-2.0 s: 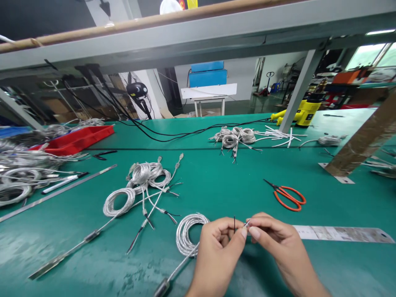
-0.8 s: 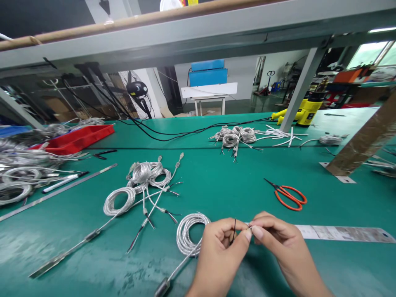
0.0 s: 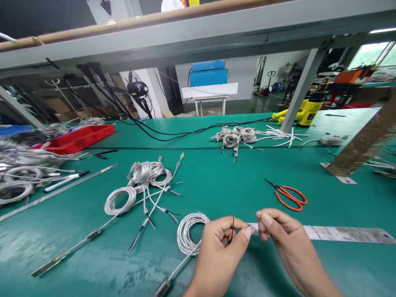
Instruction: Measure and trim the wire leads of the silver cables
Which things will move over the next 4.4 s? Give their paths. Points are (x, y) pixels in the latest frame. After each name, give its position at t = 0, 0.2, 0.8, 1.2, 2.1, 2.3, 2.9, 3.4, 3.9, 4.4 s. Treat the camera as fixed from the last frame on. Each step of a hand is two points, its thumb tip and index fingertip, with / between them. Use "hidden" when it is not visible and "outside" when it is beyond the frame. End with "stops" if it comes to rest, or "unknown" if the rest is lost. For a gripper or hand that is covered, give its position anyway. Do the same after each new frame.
orange-handled scissors: (288, 195) (288, 195) (288, 195) (288, 195) (288, 195) (287, 195) (279, 209) (262, 244) stops
left hand: (255, 230)/(260, 240) (252, 226)/(255, 236) (253, 231)/(254, 233) (255, 233)/(253, 232) (249, 227)/(253, 234) (248, 226)/(254, 233) (245, 223)/(249, 230) (242, 223)/(247, 232) (243, 223)/(247, 235) (244, 223)/(246, 236)
right hand: (261, 217)/(255, 220) (266, 210)/(261, 211) (251, 230)/(248, 230) (250, 227)/(249, 231) (272, 198)/(268, 198) (290, 197)/(289, 192) (267, 206)/(267, 209) (242, 250)/(260, 252) (244, 253)/(265, 253) (243, 250)/(267, 257)

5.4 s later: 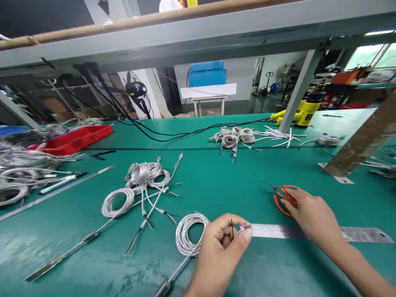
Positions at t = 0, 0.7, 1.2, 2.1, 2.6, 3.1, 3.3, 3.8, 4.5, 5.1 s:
left hand: (249, 229)/(251, 231) (252, 230)/(249, 235) (248, 228)/(244, 233) (253, 267)/(250, 255) (255, 243)/(252, 243) (256, 238)/(255, 240) (254, 234)/(256, 240) (242, 222)/(244, 222) (243, 252)/(243, 248) (246, 229)/(247, 232)
right hand: (283, 198)/(282, 192) (251, 226)/(249, 238) (249, 228)/(245, 218) (233, 280)/(230, 283) (233, 274)/(233, 284) (232, 280)/(250, 287) (232, 278)/(249, 287) (228, 255)/(228, 265) (231, 269)/(228, 277) (233, 264)/(230, 270)

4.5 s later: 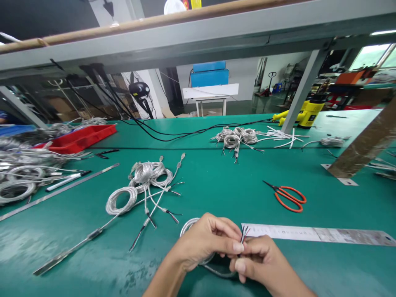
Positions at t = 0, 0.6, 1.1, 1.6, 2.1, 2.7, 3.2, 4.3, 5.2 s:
coiled silver cable: (194, 238) (195, 241) (194, 242) (195, 242) (195, 243) (194, 243) (195, 242) (197, 243) (199, 244)
wide steel ruler: (319, 235) (319, 235) (319, 235) (319, 235) (319, 235) (319, 235) (319, 235) (323, 235) (332, 241)
left hand: (246, 251)/(246, 247) (249, 229)/(250, 232) (248, 225)/(251, 226) (246, 224)/(249, 224) (247, 222)/(248, 223) (239, 218)/(237, 228) (244, 224)/(247, 228) (238, 215)/(241, 225) (252, 244)/(256, 256)
right hand: (234, 267)/(231, 276) (236, 263)/(232, 268) (234, 260)/(233, 273) (233, 262)/(233, 272) (232, 258)/(234, 268) (231, 255)/(230, 261) (234, 248)/(233, 244) (249, 223)/(249, 236) (261, 223)/(263, 218)

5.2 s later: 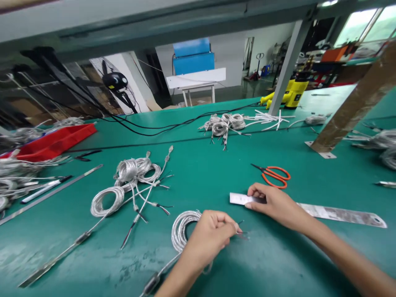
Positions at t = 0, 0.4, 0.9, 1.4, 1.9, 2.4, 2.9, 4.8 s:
coiled silver cable: (187, 232) (192, 230) (193, 230) (192, 230) (192, 230) (192, 231) (192, 228) (116, 179)
wide steel ruler: (309, 210) (318, 204) (311, 192) (312, 192) (309, 194) (308, 195) (307, 196) hidden
left hand: (238, 224)/(242, 234) (241, 220)/(245, 228) (250, 226)/(254, 234) (248, 226)/(251, 240) (248, 230)/(254, 243) (248, 233)/(254, 247) (252, 226)/(253, 241) (150, 203)/(146, 210)
right hand: (248, 203)/(250, 198) (248, 194)/(271, 210) (253, 193)/(268, 209) (253, 195)/(267, 211) (251, 197)/(272, 215) (251, 200)/(275, 215) (251, 194)/(266, 211) unknown

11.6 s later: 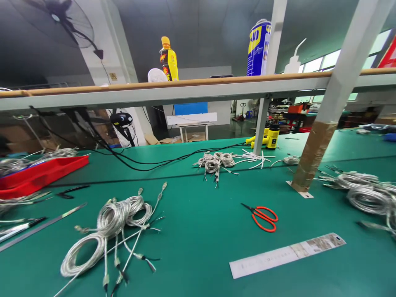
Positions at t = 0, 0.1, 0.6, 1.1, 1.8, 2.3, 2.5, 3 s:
coiled silver cable: hidden hidden (240, 286) outside outside stops

